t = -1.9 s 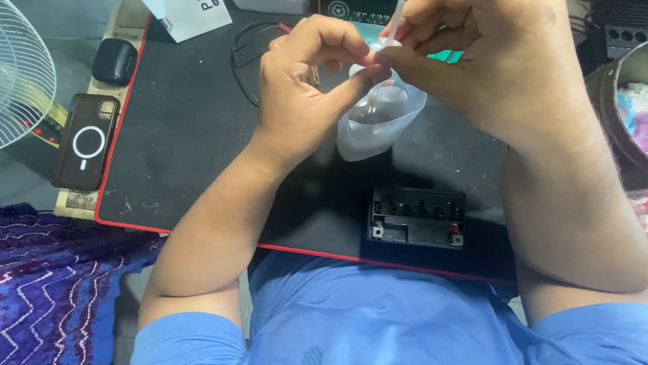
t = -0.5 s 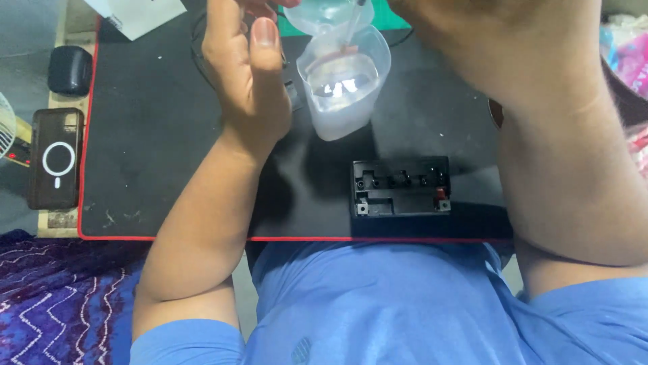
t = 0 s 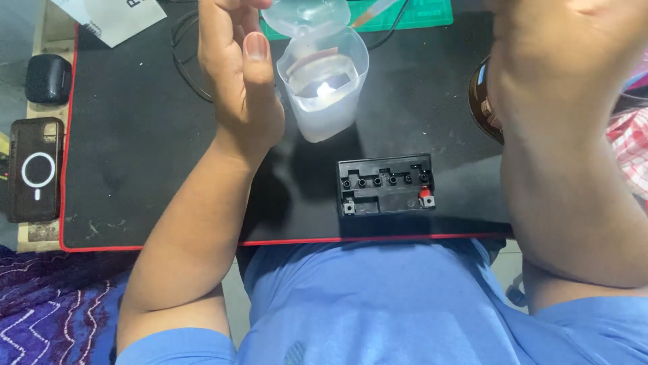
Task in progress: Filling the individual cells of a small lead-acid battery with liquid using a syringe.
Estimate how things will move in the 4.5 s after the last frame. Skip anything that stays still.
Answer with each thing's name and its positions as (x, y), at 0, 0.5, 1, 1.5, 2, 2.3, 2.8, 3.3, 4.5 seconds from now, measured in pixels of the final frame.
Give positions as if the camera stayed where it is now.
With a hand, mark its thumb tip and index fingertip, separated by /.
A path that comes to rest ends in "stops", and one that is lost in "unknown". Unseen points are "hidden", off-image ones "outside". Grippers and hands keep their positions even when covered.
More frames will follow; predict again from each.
thin clear plastic syringe: hidden (515, 124) (488, 146) (468, 156) (469, 161) (472, 164) (474, 163) (468, 164) (442, 170)

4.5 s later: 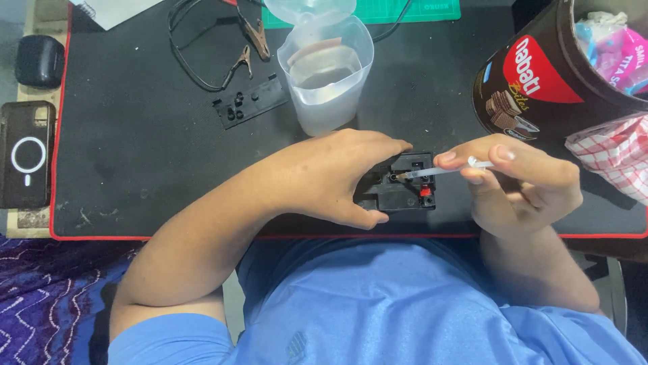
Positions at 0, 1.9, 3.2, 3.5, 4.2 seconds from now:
thin clear plastic syringe: (446, 169) outside outside outside outside
left hand: (382, 221)/(409, 167) (331, 17)/outside (324, 30)/(319, 10) (324, 29)/(319, 16) (270, 1)/outside
right hand: (471, 166)/(500, 158) outside outside outside outside

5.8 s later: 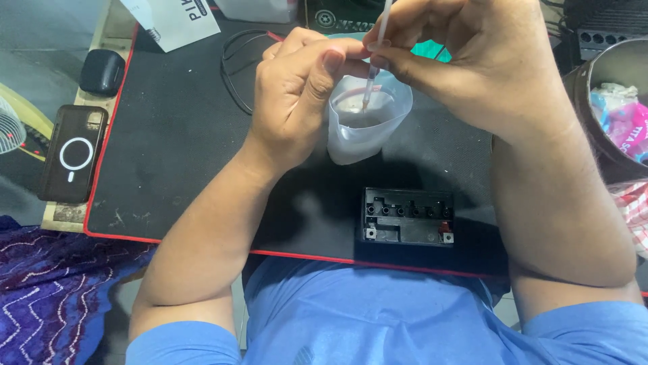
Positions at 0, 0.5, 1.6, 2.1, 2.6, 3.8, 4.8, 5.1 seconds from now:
thin clear plastic syringe: (379, 47) (410, 48) (510, 202) (493, 200) (491, 203) (474, 207) (457, 209) (463, 207)
left hand: (332, 64)/(375, 58) (337, 121)/(354, 65) (415, 265)/(449, 179) (404, 251)/(438, 207) (404, 253)/(439, 199) stops
right hand: (370, 54)/(384, 40) (400, 52)/(422, 36) (501, 201)/(597, 187) (490, 204)/(561, 186) (479, 201)/(560, 190) (483, 204)/(536, 193) (475, 203)/(499, 201) (484, 203)/(516, 198)

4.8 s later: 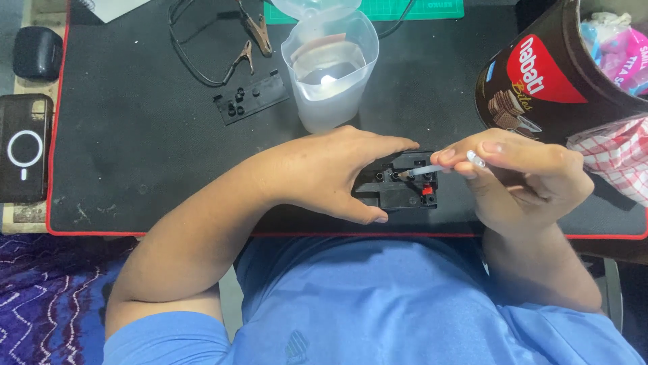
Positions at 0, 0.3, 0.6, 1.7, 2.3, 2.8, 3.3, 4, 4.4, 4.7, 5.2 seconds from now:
thin clear plastic syringe: (439, 167) (445, 165) (459, 160) outside outside outside outside stops
left hand: (383, 220)/(421, 159) (382, 220)/(421, 160) (385, 223)/(421, 151) outside (328, 9)/(334, 2) (325, 6)/outside (332, 10)/outside (334, 12)/outside outside outside outside
right hand: (458, 159)/(483, 154) (468, 158)/(501, 148) (492, 150)/(529, 139) outside outside outside outside outside outside outside outside

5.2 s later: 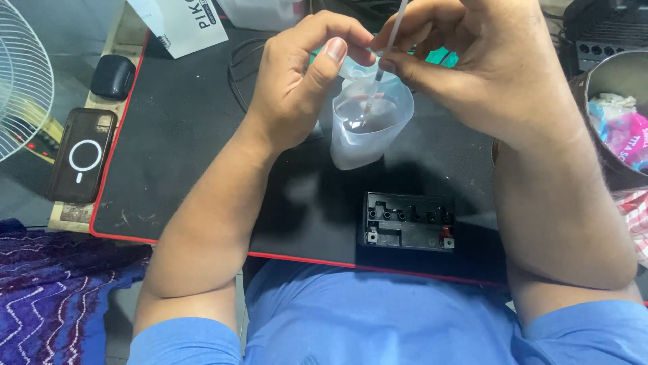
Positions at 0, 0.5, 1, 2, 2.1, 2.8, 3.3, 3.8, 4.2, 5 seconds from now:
thin clear plastic syringe: (388, 51) (401, 47) (418, 42) (475, 47) (478, 48) (521, 200) (515, 206) (514, 205) (525, 204) (519, 201)
left hand: (341, 45)/(369, 48) (339, 48)/(369, 43) (338, 48)/(368, 40) (340, 52)/(364, 44) (339, 58)/(361, 49) (432, 240)/(455, 197) (402, 275)/(451, 183) (398, 262)/(440, 193) (396, 260)/(437, 187) (396, 261)/(429, 199)
right hand: (372, 60)/(384, 39) (385, 57)/(396, 41) (408, 42)/(431, 46) unknown

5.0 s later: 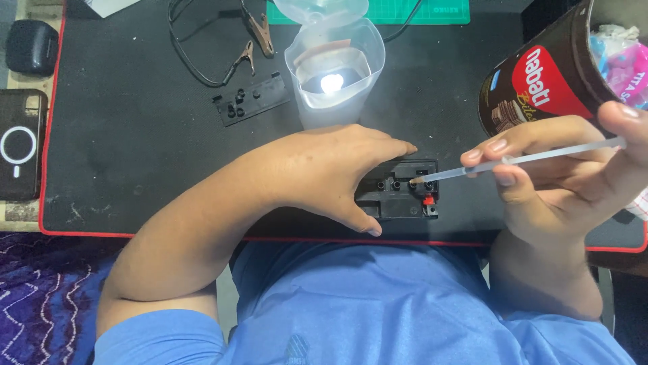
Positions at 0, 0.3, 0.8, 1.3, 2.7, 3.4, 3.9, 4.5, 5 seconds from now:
thin clear plastic syringe: (509, 161) (514, 161) (504, 164) (485, 170) (462, 175) (438, 179) (436, 178) (480, 167) hidden
left hand: (376, 236)/(410, 163) (376, 235)/(401, 176) (376, 236)/(404, 168) (375, 236)/(402, 175) (376, 235)/(404, 169) (377, 235)/(405, 172) (378, 235)/(405, 159) (388, 246)/(429, 137) (357, 197)/(398, 159)
right hand: (501, 168)/(608, 114) (509, 167)/(614, 112) (497, 167)/(600, 119) (478, 174)/(569, 139) (463, 175)/(529, 157) (460, 175)/(474, 157) (456, 171)/(467, 156) (517, 165)/(546, 147) unknown

